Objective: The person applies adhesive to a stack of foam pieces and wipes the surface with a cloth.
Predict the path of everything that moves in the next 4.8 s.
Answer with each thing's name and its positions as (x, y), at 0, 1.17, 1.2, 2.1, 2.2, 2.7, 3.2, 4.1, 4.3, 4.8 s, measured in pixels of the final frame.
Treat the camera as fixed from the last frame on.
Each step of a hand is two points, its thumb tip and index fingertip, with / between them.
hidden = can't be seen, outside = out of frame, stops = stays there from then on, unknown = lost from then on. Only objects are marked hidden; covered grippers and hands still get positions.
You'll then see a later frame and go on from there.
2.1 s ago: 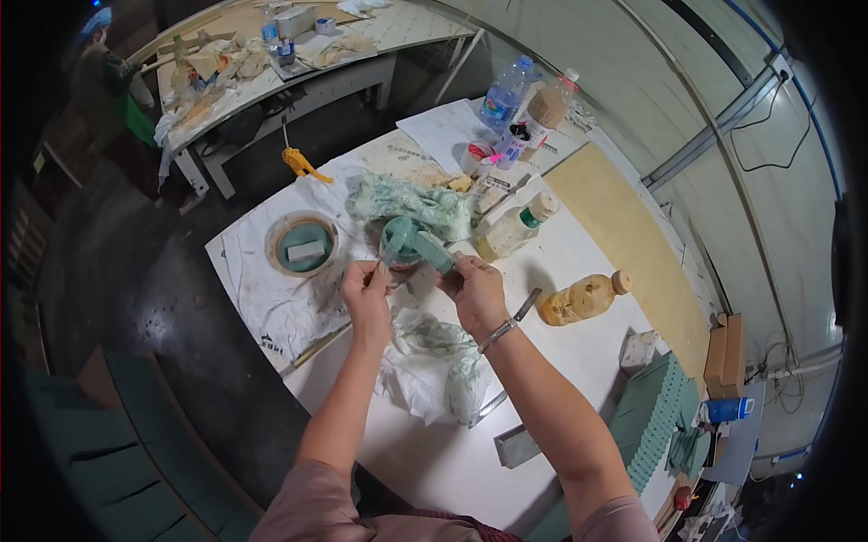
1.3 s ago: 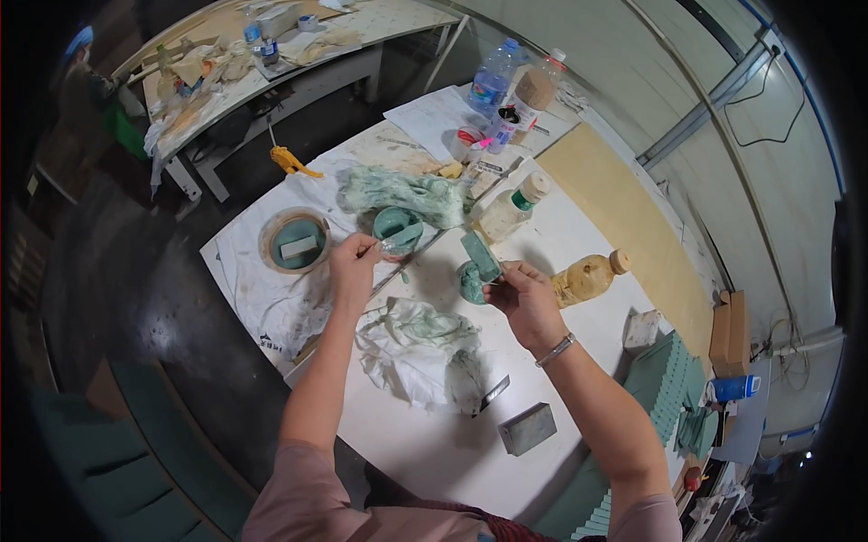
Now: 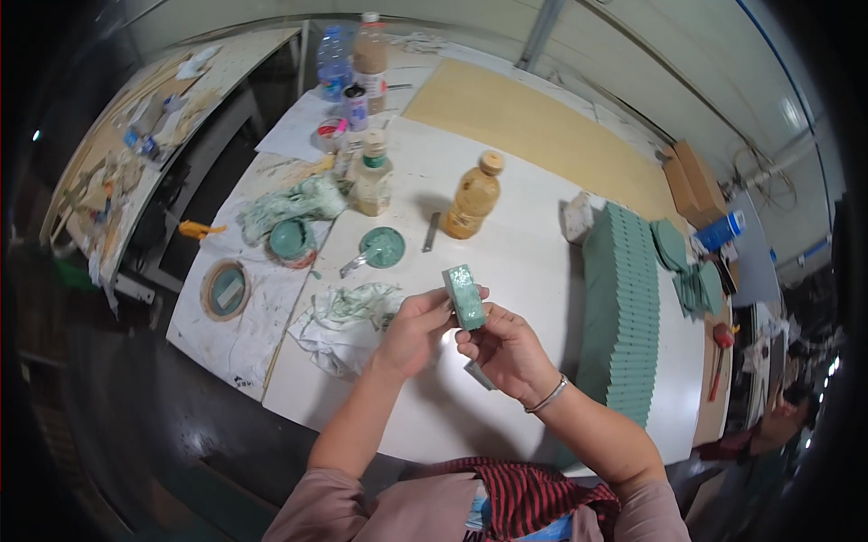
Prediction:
small sponge with green coating: (464, 297) (630, 406) (632, 406) (624, 401) (633, 406) (593, 403) (542, 426) (623, 431) (619, 425) (622, 410)
long stack of green foam pieces: (620, 318) (601, 337) (602, 338) (609, 345) (611, 342) (604, 348) (599, 348) (611, 340) (609, 340) (616, 345)
left hand: (454, 307)/(470, 287) (618, 411)/(636, 399) (620, 410)/(640, 398) (612, 407)/(633, 394) (619, 411)/(640, 397) (597, 408)/(591, 388) (537, 426)/(542, 413) (610, 437)/(628, 424) (608, 431)/(625, 415) (612, 418)/(627, 403)
right hand: (483, 312)/(468, 314) (575, 445)/(603, 405) (575, 445)/(602, 405) (576, 447)/(609, 406) (575, 447)/(610, 406) (577, 448)/(610, 406) (590, 443)/(603, 409) (587, 444)/(609, 410) (585, 444)/(608, 410) (600, 425)/(622, 402)

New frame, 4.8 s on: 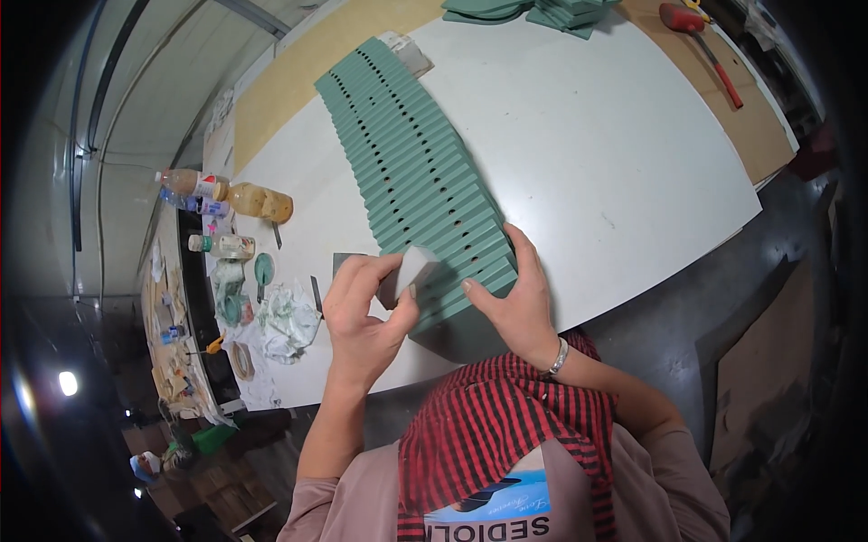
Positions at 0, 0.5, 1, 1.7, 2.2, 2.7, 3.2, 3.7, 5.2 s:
small sponge with green coating: (412, 271) (491, 258) (504, 254) (517, 278) (485, 306) (405, 340) (444, 253) (414, 259) (456, 177)
left hand: (404, 289)/(399, 263) (472, 274)/(475, 248) (475, 272)/(490, 246) (495, 304)/(502, 278) (478, 325)/(471, 305) (408, 350)/(393, 338) (442, 271)/(425, 260) (421, 269)/(401, 258) (456, 193)/(441, 176)
right hand: (467, 283)/(510, 226) (472, 315)/(513, 236) (470, 317)/(510, 237) (477, 312)/(507, 232) (484, 315)/(512, 235) (485, 321)/(512, 235) stops

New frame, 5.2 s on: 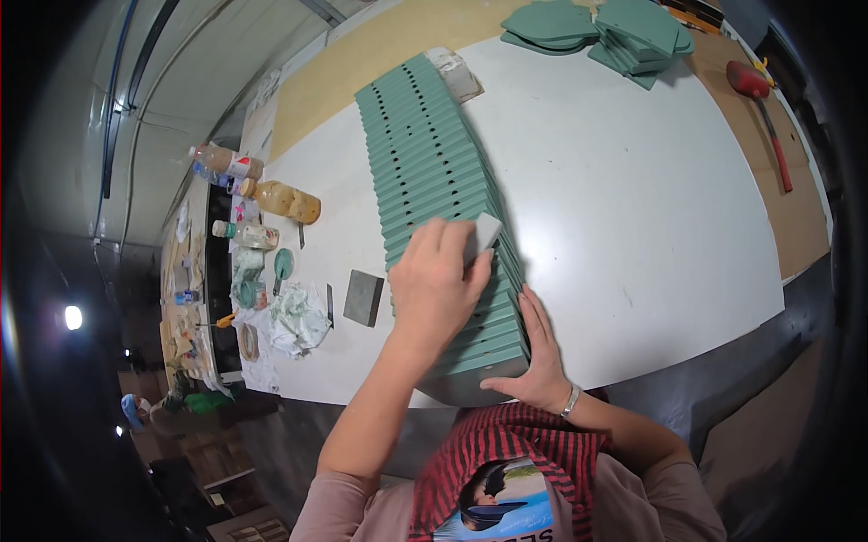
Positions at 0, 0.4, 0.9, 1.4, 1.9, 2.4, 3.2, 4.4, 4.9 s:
small sponge with green coating: (483, 234) (482, 217) (425, 228) (361, 244) (481, 187) (459, 174) (349, 239) (427, 251) (382, 285)
left hand: (480, 250)/(467, 232) (481, 232)/(465, 218) (424, 240)/(409, 226) (378, 240)/(361, 230) (473, 203)/(461, 185) (438, 189)/(453, 161) (338, 256)/(339, 231) (398, 270)/(414, 240) (360, 301)/(370, 279)

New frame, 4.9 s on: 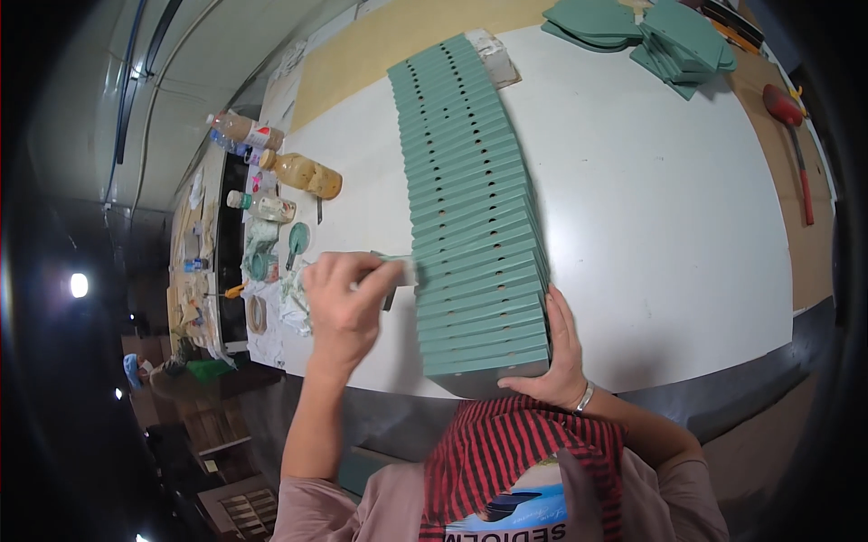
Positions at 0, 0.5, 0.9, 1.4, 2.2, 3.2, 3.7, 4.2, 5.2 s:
small sponge with green coating: (406, 272) (476, 274) (455, 269) (398, 286) (511, 295) (443, 312) (404, 335) (420, 353) (497, 171)
left hand: (381, 288)/(394, 265) (442, 286)/(468, 267) (423, 283)/(445, 262) (376, 303)/(391, 277) (479, 304)/(503, 286) (411, 329)/(424, 301) (386, 353)/(391, 327) (396, 369)/(405, 343) (474, 191)/(487, 163)

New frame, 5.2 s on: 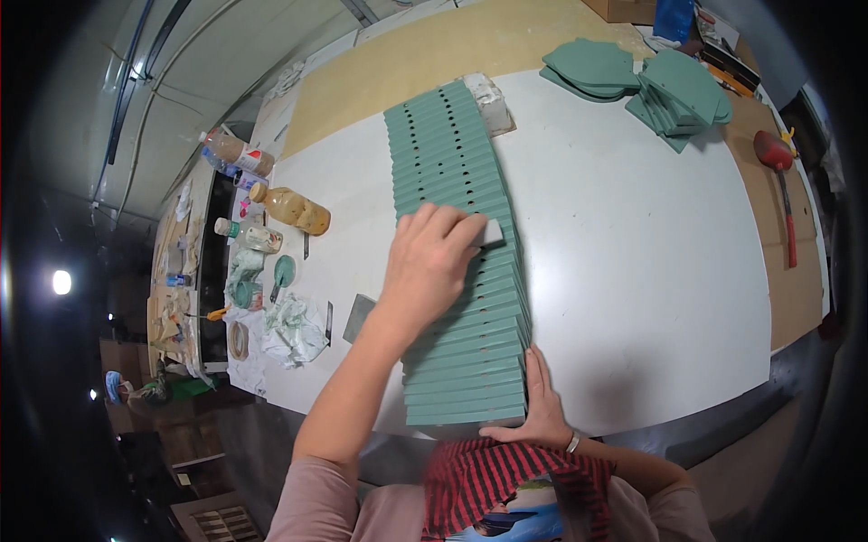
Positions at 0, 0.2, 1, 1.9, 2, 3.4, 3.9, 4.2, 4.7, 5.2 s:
small sponge with green coating: (488, 233) (444, 231) (441, 214) (479, 166) (461, 172) (474, 168) (377, 193) (376, 189) (428, 203) (470, 185)
left hand: (465, 250)/(479, 226) (429, 246)/(441, 222) (438, 231)/(429, 211) (457, 180)/(465, 158) (441, 184)/(450, 162) (448, 179)/(469, 157) (371, 206)/(380, 184) (370, 206)/(380, 182) (398, 212)/(411, 186) (445, 198)/(458, 172)

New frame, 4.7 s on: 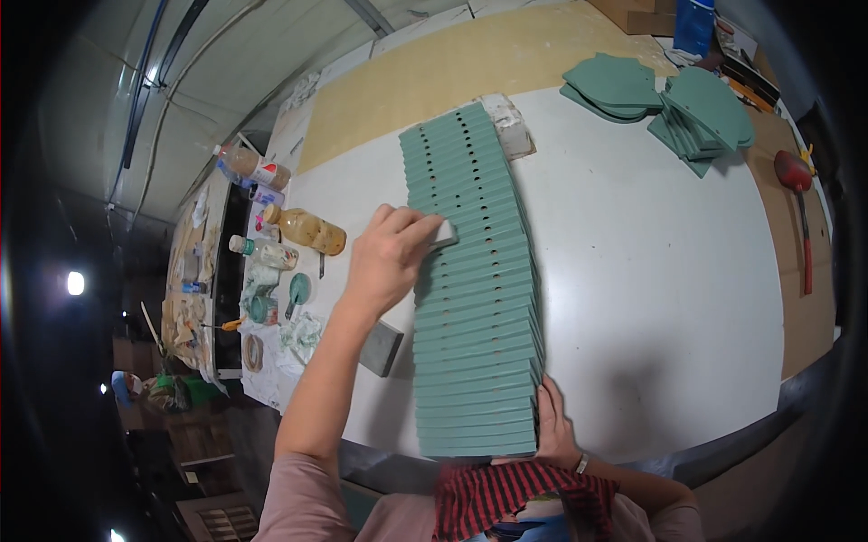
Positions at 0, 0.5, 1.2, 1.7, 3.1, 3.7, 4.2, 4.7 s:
small sponge with green coating: (442, 236) (487, 219) (452, 232) (414, 253) (417, 295) (514, 275) (451, 204) (501, 157)
long stack of green foam pieces: (473, 274) (475, 272) (472, 273) (475, 276) (490, 295) (481, 296) (475, 288) (474, 281)
left hand: (411, 244)/(425, 218) (460, 232)/(474, 206) (435, 242)/(457, 218) (396, 264)/(408, 239) (403, 294)/(424, 281) (488, 271)/(511, 261) (437, 209)/(452, 186) (482, 163)/(497, 145)

